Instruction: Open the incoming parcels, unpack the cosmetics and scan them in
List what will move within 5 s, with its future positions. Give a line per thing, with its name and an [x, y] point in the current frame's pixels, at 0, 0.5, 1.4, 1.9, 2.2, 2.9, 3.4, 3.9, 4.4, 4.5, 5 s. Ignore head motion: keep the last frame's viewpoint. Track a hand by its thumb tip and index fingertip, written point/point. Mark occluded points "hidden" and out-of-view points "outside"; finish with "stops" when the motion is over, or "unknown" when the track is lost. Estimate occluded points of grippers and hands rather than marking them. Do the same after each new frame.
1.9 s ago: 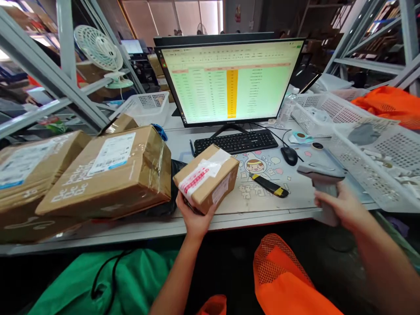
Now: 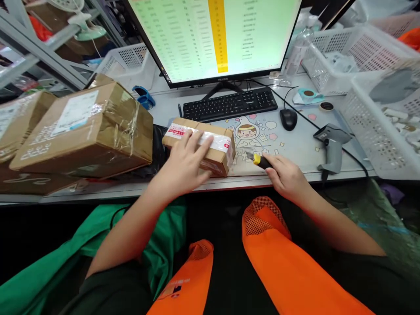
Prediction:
small cardboard parcel with red and white tape: [200, 145] [203, 137] [198, 137] [203, 152] [203, 152] [215, 151] [218, 151] [202, 146] [212, 147] [211, 148] [223, 150]
black and yellow utility knife: [262, 162] [243, 156] [279, 143] [252, 181] [250, 173] [252, 188] [268, 177] [245, 161] [227, 150] [249, 113] [269, 137]
left hand: [211, 166]/[212, 136] [220, 158]/[208, 128] [198, 158]/[185, 150] [229, 183]/[208, 152] [225, 177]/[211, 153] [220, 186]/[218, 162] [229, 182]/[230, 165] [208, 170]/[179, 153] [216, 174]/[177, 148] [215, 174]/[179, 147] [218, 145]/[209, 126]
right hand: [267, 168]/[260, 153] [242, 163]/[239, 148] [277, 147]/[276, 137] [255, 186]/[247, 170] [249, 178]/[245, 163] [254, 194]/[250, 178] [270, 183]/[271, 169] [243, 171]/[240, 155] [227, 146]/[225, 139] [244, 123]/[247, 117] [267, 137]/[270, 135]

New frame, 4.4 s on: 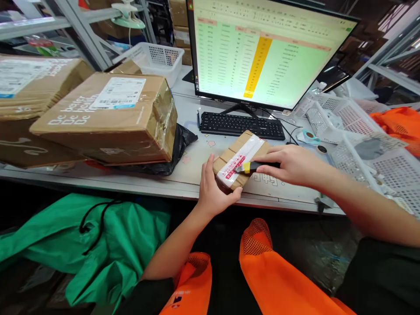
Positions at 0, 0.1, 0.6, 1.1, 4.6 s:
grey barcode scanner: [324, 199] [324, 199] [324, 199] [324, 199] [329, 183]
black and yellow utility knife: [253, 167] [274, 140] [279, 163] [288, 169] [288, 169]
left hand: [236, 187]/[212, 154] [234, 187]/[213, 154] [244, 161]/[237, 141] [240, 135]/[238, 138] [215, 176]/[201, 164]
right hand: [257, 164]/[253, 157] [270, 147]/[270, 143] [277, 163]/[278, 162] [246, 163]/[242, 157] [318, 183]/[335, 186]

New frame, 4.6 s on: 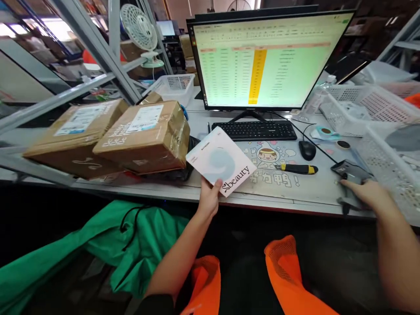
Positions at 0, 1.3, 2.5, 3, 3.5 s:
grey barcode scanner: [353, 181] [341, 168] [348, 177] stops
white square beauty product box: [221, 161] [210, 182] outside hidden hidden
left hand: [221, 178]/[211, 169] [204, 196]/[198, 190] [274, 199]/[273, 187] [225, 185]/[229, 184] [113, 147]/[109, 151]
right hand: [340, 182]/[362, 184] [326, 167]/[328, 169] unknown

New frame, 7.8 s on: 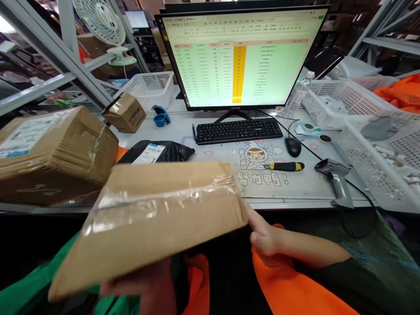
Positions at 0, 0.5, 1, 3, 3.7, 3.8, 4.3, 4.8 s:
black and yellow utility knife: [285, 166] [285, 166] [285, 165] [279, 227] [312, 199] [341, 198] [279, 177] [255, 177]
large cardboard parcel with white lettering: [154, 219] [225, 167] [231, 168] [231, 184] [235, 184] [234, 185] [245, 180] [242, 180]
right hand: [248, 244]/[229, 197] [259, 206]/[255, 186] [287, 172]/[287, 163] [281, 234]/[277, 215] [307, 206]/[309, 191] [332, 204]/[334, 189] [284, 185]/[276, 171] [257, 184]/[268, 188]

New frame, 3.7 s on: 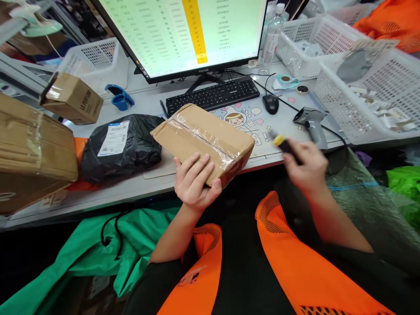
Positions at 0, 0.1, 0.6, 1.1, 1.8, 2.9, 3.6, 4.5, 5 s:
black and yellow utility knife: [286, 147] [313, 139] [241, 125] [218, 135] [269, 128] [285, 134] stops
large cardboard parcel with white lettering: [203, 144] [203, 145] [219, 142] [216, 143] [220, 140] [217, 140] [225, 141] [209, 138] [214, 135]
left hand: [218, 181]/[217, 167] [216, 185]/[211, 164] [244, 156]/[224, 141] [243, 154]/[226, 141] [220, 130]/[222, 102] [234, 122]/[244, 109] [226, 102]/[225, 110] [217, 128]/[224, 130] [156, 142]/[148, 137]
right hand: [282, 154]/[283, 140] [304, 146]/[307, 133] [249, 130]/[242, 121] [226, 139]/[240, 143] [267, 119]/[268, 114] [248, 136]/[257, 101] [241, 145]/[245, 130] [255, 157]/[258, 164] [282, 125]/[277, 128]

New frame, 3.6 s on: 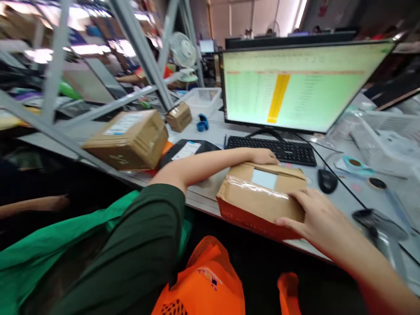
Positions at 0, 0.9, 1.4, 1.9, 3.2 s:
large cardboard parcel with white lettering: [262, 197] [253, 197] [257, 194] [253, 207] [228, 198]
pale pink sachets: hidden hidden [296, 210] [306, 226] [320, 171]
left hand: [279, 163]/[274, 166] [263, 193]/[268, 195] [212, 175]/[208, 168] [198, 186]/[213, 165] [184, 206]/[193, 194]
right hand: [277, 213]/[288, 201] [290, 248]/[290, 251] [334, 226]/[326, 224] [310, 206]/[311, 202] [333, 164]/[340, 167]

